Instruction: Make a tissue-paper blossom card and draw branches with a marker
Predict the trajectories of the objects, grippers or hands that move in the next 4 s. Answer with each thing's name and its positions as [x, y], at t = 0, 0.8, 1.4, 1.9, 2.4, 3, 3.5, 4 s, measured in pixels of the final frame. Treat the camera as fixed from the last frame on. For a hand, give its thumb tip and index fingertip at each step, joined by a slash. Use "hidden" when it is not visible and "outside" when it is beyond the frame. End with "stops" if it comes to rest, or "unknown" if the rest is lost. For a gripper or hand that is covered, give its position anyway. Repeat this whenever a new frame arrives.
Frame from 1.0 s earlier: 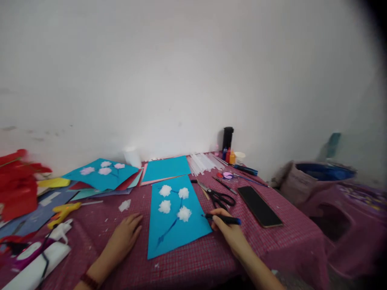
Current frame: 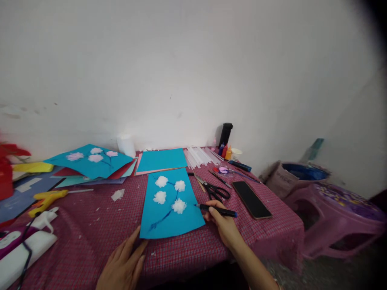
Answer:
black marker with blue tip: [216, 210] [215, 212] [215, 217] [212, 214] [221, 229] [229, 229] [207, 202] [183, 179]
blue card with white tissue blossoms: [171, 203] [171, 203] [171, 203] [171, 203] [170, 212] [173, 219] [169, 234] [170, 232]
left hand: [141, 255]/[147, 240] [140, 255]/[145, 245] [139, 264]/[146, 249] [139, 264]/[148, 247] [138, 260]/[139, 245] [135, 265]/[146, 252] [131, 278]/[138, 266] [130, 277]/[137, 270]
right hand: [210, 207]/[207, 207] [207, 210]/[205, 209] [214, 207]/[205, 214] [208, 212]/[203, 208] [219, 224]/[210, 221] [225, 225]/[222, 224] [204, 201]/[205, 200] [178, 174]/[182, 181]

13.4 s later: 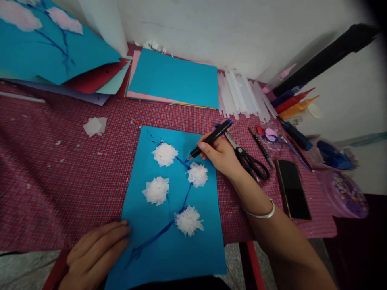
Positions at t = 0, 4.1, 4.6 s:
black marker with blue tip: [210, 139] [226, 164] [208, 197]
right hand: [198, 143]/[199, 145] [224, 159]/[212, 164] [198, 197]/[198, 195]

